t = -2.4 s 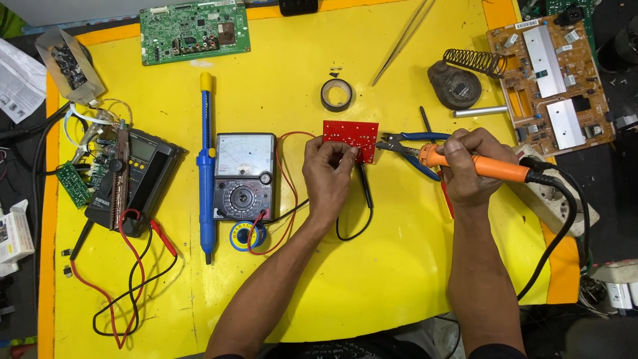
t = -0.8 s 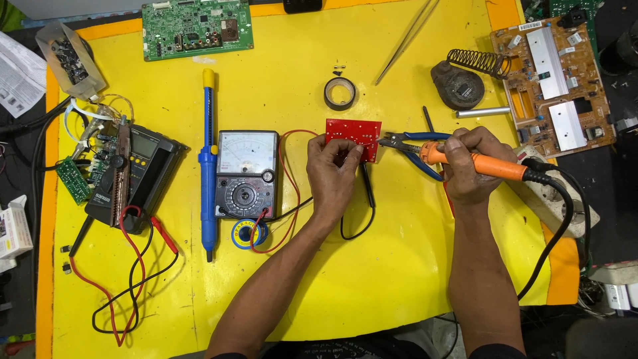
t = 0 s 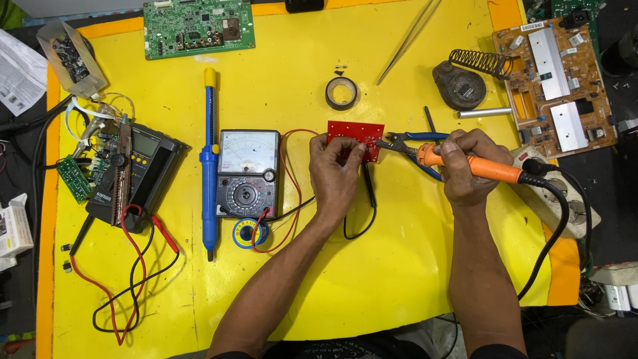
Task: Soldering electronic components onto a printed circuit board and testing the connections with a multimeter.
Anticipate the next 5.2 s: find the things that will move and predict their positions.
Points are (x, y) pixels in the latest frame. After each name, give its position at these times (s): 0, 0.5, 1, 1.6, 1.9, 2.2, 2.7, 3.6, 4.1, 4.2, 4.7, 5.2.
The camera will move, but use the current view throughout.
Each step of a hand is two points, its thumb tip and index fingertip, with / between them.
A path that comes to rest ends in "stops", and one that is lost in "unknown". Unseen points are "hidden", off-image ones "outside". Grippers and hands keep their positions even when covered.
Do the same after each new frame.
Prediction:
orange soldering iron: (453, 161) (452, 163) (459, 160) (444, 160) (439, 159) (435, 159) (432, 160) (434, 159) (433, 159) (433, 159) (428, 159) (425, 160)
left hand: (359, 146)/(356, 146) (361, 146)/(358, 147) (359, 146)/(356, 146) (351, 151)/(349, 153) (346, 149)/(346, 152) (347, 147)/(346, 151) (348, 148)/(347, 151) (344, 150)/(344, 151) stops
right hand: (450, 138)/(451, 159) (449, 140)/(450, 157) (458, 138)/(459, 156) (439, 139)/(441, 156) (433, 140)/(435, 155) (429, 140)/(432, 156) (426, 141)/(427, 156) (427, 140)/(430, 154) (425, 140)/(427, 154) (425, 141)/(428, 155) (422, 141)/(423, 153) (417, 142)/(420, 154)

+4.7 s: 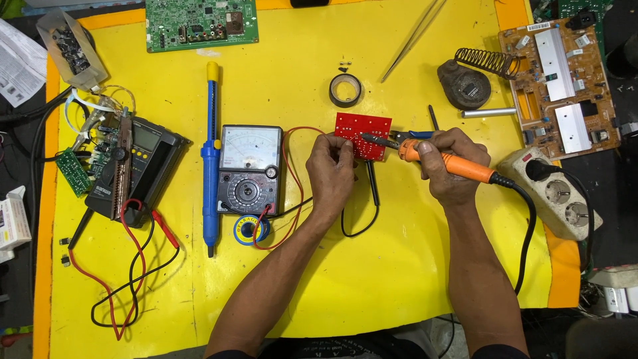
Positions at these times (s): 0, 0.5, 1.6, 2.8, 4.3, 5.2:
orange soldering iron: (433, 159) (429, 160) (439, 157) (403, 126) (387, 125) (409, 113)
right hand: (427, 140)/(427, 152) (422, 141)/(424, 153) (432, 139)/(434, 151) (379, 152)/(388, 119) (379, 144)/(366, 118) (384, 137)/(397, 106)

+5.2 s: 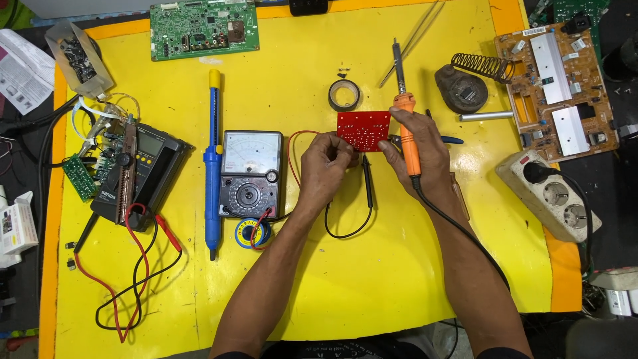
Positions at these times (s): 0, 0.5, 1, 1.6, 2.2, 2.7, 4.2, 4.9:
orange soldering iron: (406, 117) (396, 122) (416, 124) (443, 157) (429, 157) stops
right hand: (382, 141)/(393, 110) (375, 146)/(382, 114) (397, 143)/(402, 118) (438, 138)/(442, 149) (420, 144)/(420, 153) (420, 142)/(421, 150) (428, 139)/(431, 147) (424, 145)/(425, 154)

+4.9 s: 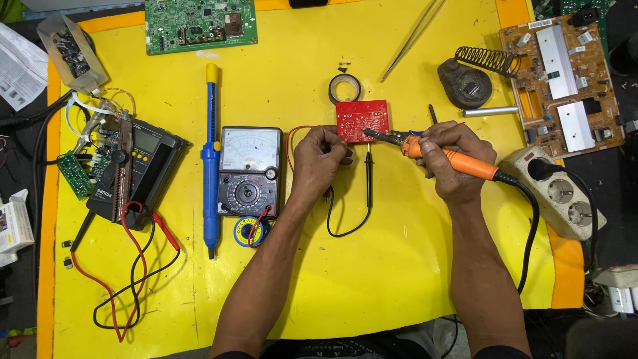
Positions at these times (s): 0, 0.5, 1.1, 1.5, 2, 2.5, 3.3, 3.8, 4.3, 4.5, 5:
orange soldering iron: (436, 155) (429, 159) (422, 159) (421, 159) (422, 159) (425, 160) (431, 158) (434, 158) stops
right hand: (426, 142)/(427, 152) (419, 145)/(421, 154) (412, 145)/(415, 153) (411, 148)/(414, 154) (413, 146)/(414, 153) (414, 147)/(417, 155) (422, 145)/(424, 153) (426, 144)/(426, 152) (431, 142)/(432, 151) stops

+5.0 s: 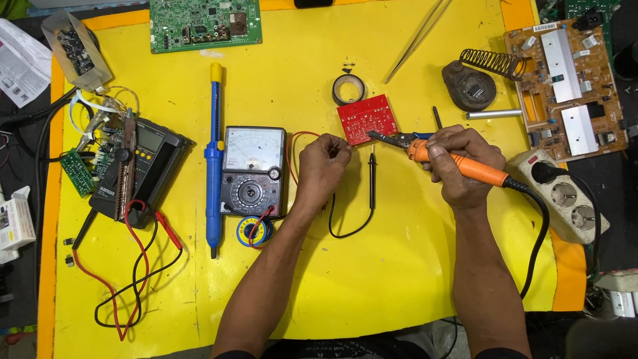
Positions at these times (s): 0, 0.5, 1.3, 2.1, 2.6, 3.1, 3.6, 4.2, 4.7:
orange soldering iron: (442, 159) (441, 158) (430, 158) (428, 159) (443, 157) (445, 158) (453, 116) (428, 111) (431, 112)
red printed circuit board: (367, 120) (368, 120) (367, 120) (367, 120) (368, 120) (369, 123) (373, 125) (380, 130) (384, 135)
left hand: (347, 149)/(348, 149) (336, 141)/(340, 126) (341, 145)/(342, 146) (339, 143)/(340, 145) (346, 144)/(341, 139) (346, 145)/(344, 140) (344, 146)/(346, 142) (346, 149)/(350, 144) (347, 145)/(352, 138)
right hand: (437, 144)/(438, 153) (432, 143)/(433, 153) (422, 147)/(422, 154) (419, 146)/(421, 152) (437, 142)/(437, 151) (442, 140)/(441, 148) (430, 125)/(443, 104) (409, 125)/(415, 102) (417, 124)/(419, 106)

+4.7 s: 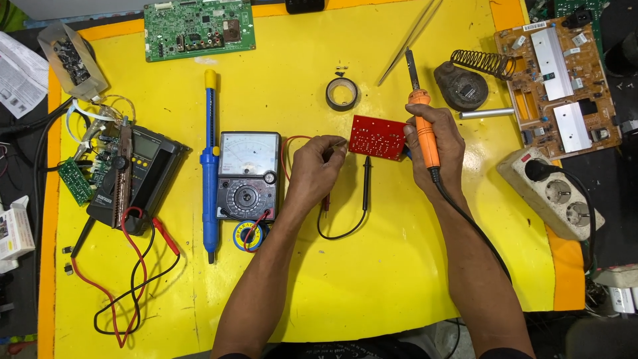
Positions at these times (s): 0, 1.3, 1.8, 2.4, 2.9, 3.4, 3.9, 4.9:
orange soldering iron: (422, 114) (406, 121) (398, 123) (403, 123) (413, 123) (413, 123) (414, 123) (573, 126)
red printed circuit board: (377, 138) (364, 146) (358, 147) (348, 140) (343, 134) stops
thin solder wire: (348, 143) (351, 137) (351, 139) (336, 129) (335, 128) (340, 130) stops
left hand: (340, 147)/(345, 141) (343, 141)/(344, 143) (343, 143)/(344, 145) (328, 134)/(332, 138) (327, 134)/(330, 137) (332, 137)/(333, 139) stops
right hand: (408, 125)/(409, 108) (395, 132)/(396, 118) (387, 134)/(389, 121) (389, 136)/(392, 120) (398, 135)/(400, 118) (399, 134)/(401, 118) (400, 136)/(402, 120) (576, 126)/(576, 116)

